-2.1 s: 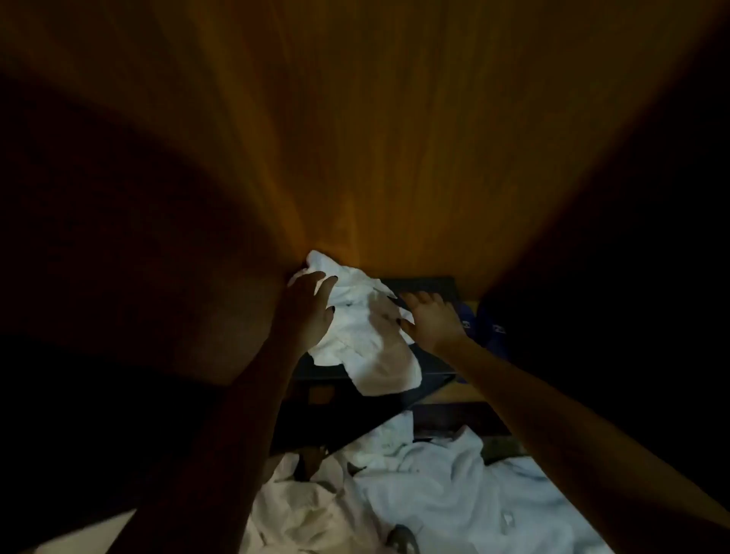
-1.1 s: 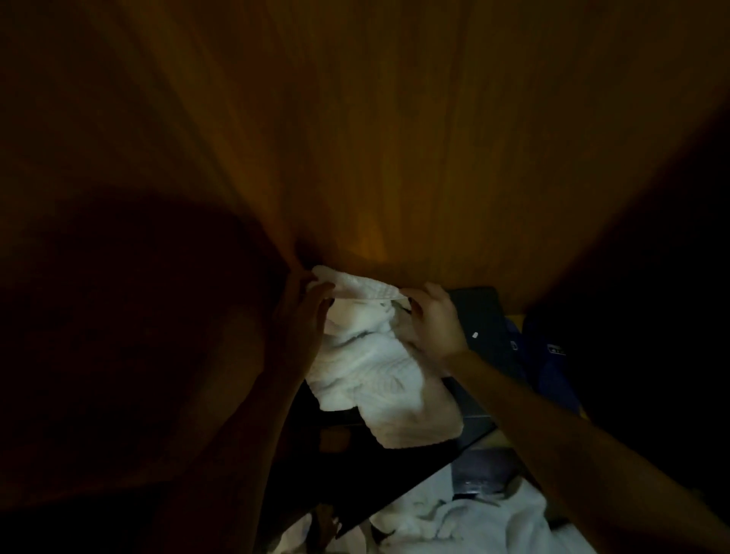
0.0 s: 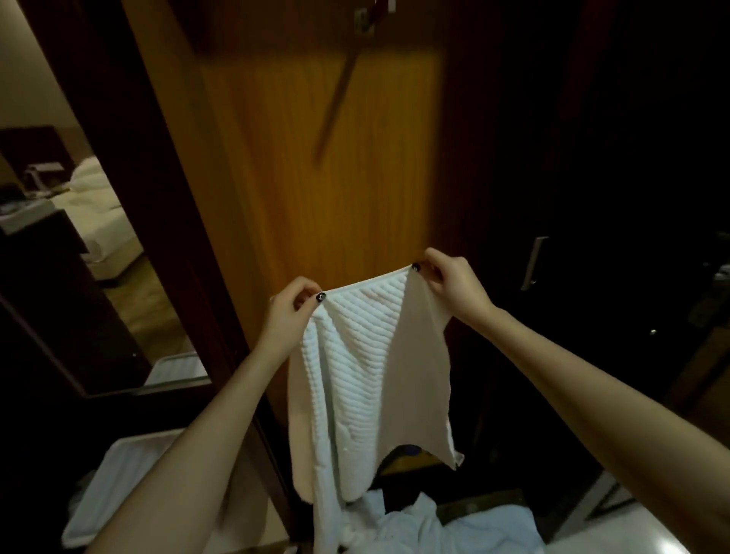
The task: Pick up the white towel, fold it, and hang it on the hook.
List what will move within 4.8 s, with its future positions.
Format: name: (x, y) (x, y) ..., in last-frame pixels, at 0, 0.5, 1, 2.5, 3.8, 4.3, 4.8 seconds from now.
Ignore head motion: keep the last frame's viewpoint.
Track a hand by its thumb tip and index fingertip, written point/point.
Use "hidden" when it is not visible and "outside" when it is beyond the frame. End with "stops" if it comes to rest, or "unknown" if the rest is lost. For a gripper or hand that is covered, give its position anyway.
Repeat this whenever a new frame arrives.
white waffle-textured towel: (371, 388) (497, 417) (694, 423) (482, 326) (422, 377) (503, 345) (502, 369)
left hand: (319, 296)/(323, 298) (456, 245)/(439, 203) (545, 188)/(563, 167) (455, 83)/(464, 66) (325, 210)/(333, 190) (449, 246)/(431, 189) (454, 228)/(463, 214)
right hand: (420, 267)/(422, 274) (447, 173)/(440, 178) (565, 274)/(586, 224) (478, 296)/(465, 276) (437, 247)/(434, 236) (461, 206)/(437, 197) (494, 215)/(493, 225)

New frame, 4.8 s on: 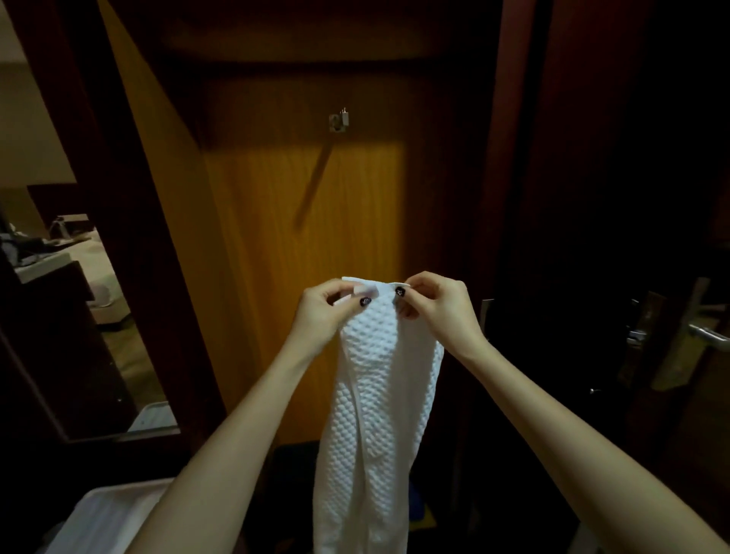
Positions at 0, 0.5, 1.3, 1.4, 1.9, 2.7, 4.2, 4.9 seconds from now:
white waffle-textured towel: (374, 417) (406, 430) (410, 439) (423, 445) (438, 445) (379, 410) (390, 433) (371, 433)
left hand: (367, 298)/(370, 288) (368, 310)/(365, 310) (364, 339)/(367, 330) (366, 356)/(368, 345) (372, 313)/(373, 310) (308, 281)/(311, 280) (381, 303)/(379, 292) (365, 298)/(364, 283)
right hand: (400, 288)/(400, 295) (428, 308)/(426, 307) (452, 299)/(470, 311) (449, 298)/(466, 310) (483, 327)/(508, 328) (455, 309)/(450, 302) (386, 308)/(393, 305) (378, 310)/(391, 302)

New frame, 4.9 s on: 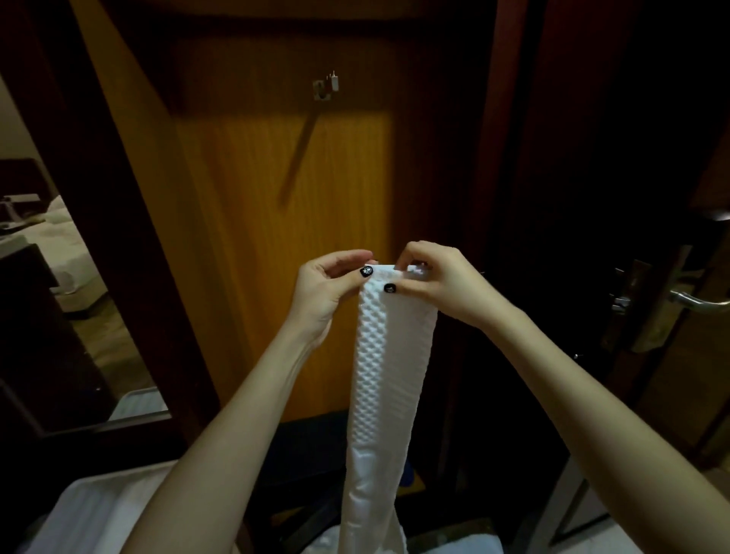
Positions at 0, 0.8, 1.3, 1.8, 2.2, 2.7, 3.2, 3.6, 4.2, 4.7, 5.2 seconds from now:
white waffle-textured towel: (384, 406) (395, 373) (401, 342) (347, 316) (360, 315) (420, 338) (423, 345) (413, 345) (421, 337) (410, 343) (409, 315)
left hand: (372, 272)/(371, 255) (354, 266)/(364, 245) (390, 216)/(395, 178) (326, 149)/(324, 112) (270, 165)/(262, 131) (376, 264)/(374, 238) (405, 285)/(380, 256) (400, 286)/(366, 272) (387, 277)/(374, 256) (407, 292)/(396, 248) (397, 234)/(395, 197)
right hand: (386, 283)/(399, 275) (406, 229)/(391, 211) (433, 227)/(431, 193) (353, 326)/(352, 275) (400, 327)/(388, 283) (410, 264)/(397, 229) (422, 262)/(418, 234) (431, 266)/(435, 229) (425, 297)/(414, 260) (419, 275)/(407, 245) (423, 293)/(435, 237)

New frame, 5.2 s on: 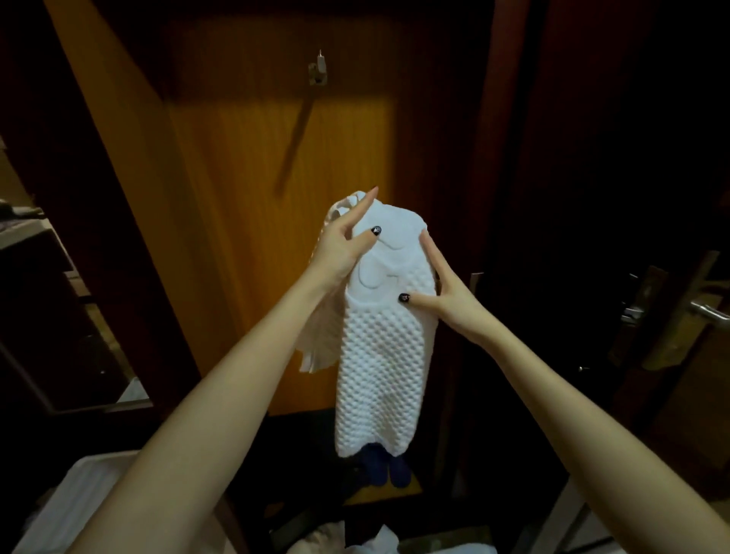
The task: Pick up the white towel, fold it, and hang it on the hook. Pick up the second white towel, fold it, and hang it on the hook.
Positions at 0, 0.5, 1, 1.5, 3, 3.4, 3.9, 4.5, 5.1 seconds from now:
white waffle-textured towel: (382, 320) (352, 200) (318, 115) (315, 41) (323, 96) (329, 86) (324, 117) (318, 137) (318, 137)
left hand: (373, 230)/(372, 189) (292, 152)/(278, 131) (279, 64)/(270, 64) (284, 11)/(279, 8) (301, 88)/(300, 63) (294, 78)/(296, 53) (305, 87)/(307, 67) (312, 204)/(315, 184) (367, 439)/(373, 417)
right hand: (397, 296)/(415, 234) (383, 187)/(363, 150) (364, 117)/(349, 81) (366, 31)/(344, 2) (343, 85)/(340, 58) (346, 69)/(340, 47) (337, 90)/(335, 61) (364, 210)/(371, 187) (427, 467)/(426, 440)

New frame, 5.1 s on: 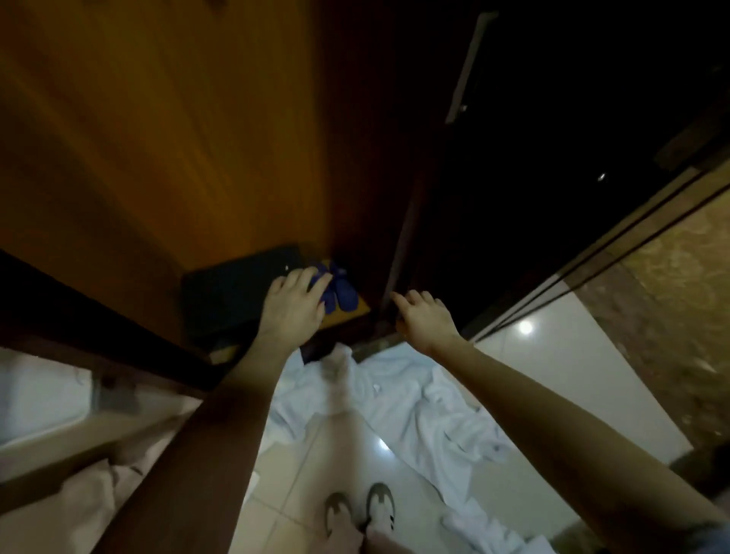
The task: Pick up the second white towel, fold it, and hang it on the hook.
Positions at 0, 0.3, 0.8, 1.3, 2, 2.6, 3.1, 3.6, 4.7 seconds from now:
smooth white towel: (328, 383) (328, 383) (328, 383) (348, 378) (362, 311) (402, 238) (351, 184) (297, 164) (287, 210)
left hand: (321, 303)/(325, 274) (326, 372)/(332, 351) (331, 364)/(338, 354) (341, 350)/(341, 349) (326, 269)/(331, 258) outside unknown
right hand: (398, 318)/(393, 287) (388, 367)/(387, 346) (370, 372)/(372, 359) (374, 372)/(372, 371) (406, 265)/(400, 260) unknown

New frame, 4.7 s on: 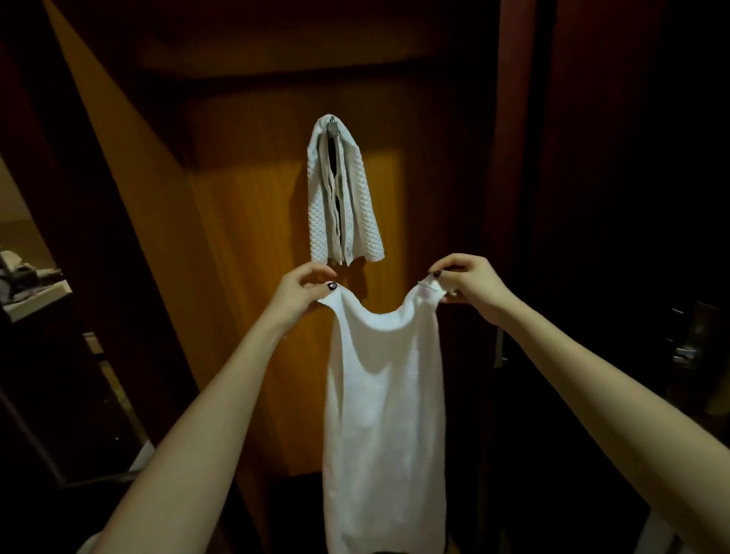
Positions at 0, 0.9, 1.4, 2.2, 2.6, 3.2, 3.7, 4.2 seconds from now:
smooth white towel: (386, 423) (379, 397) (385, 404) (389, 376) (397, 379) (423, 388) (424, 394) (403, 401)
left hand: (333, 288)/(336, 277) (353, 275)/(355, 267) (366, 270)/(370, 262) (350, 250)/(347, 243) (358, 242)/(357, 237) (364, 251)/(365, 248) (370, 268)/(369, 264) (391, 275)/(397, 270)
right hand: (440, 277)/(431, 275) (365, 274)/(364, 274) (376, 263)/(372, 263) (418, 282)/(409, 262) (453, 259)/(462, 257) (477, 247)/(480, 245) (469, 261)/(472, 261) (436, 287)/(427, 282)

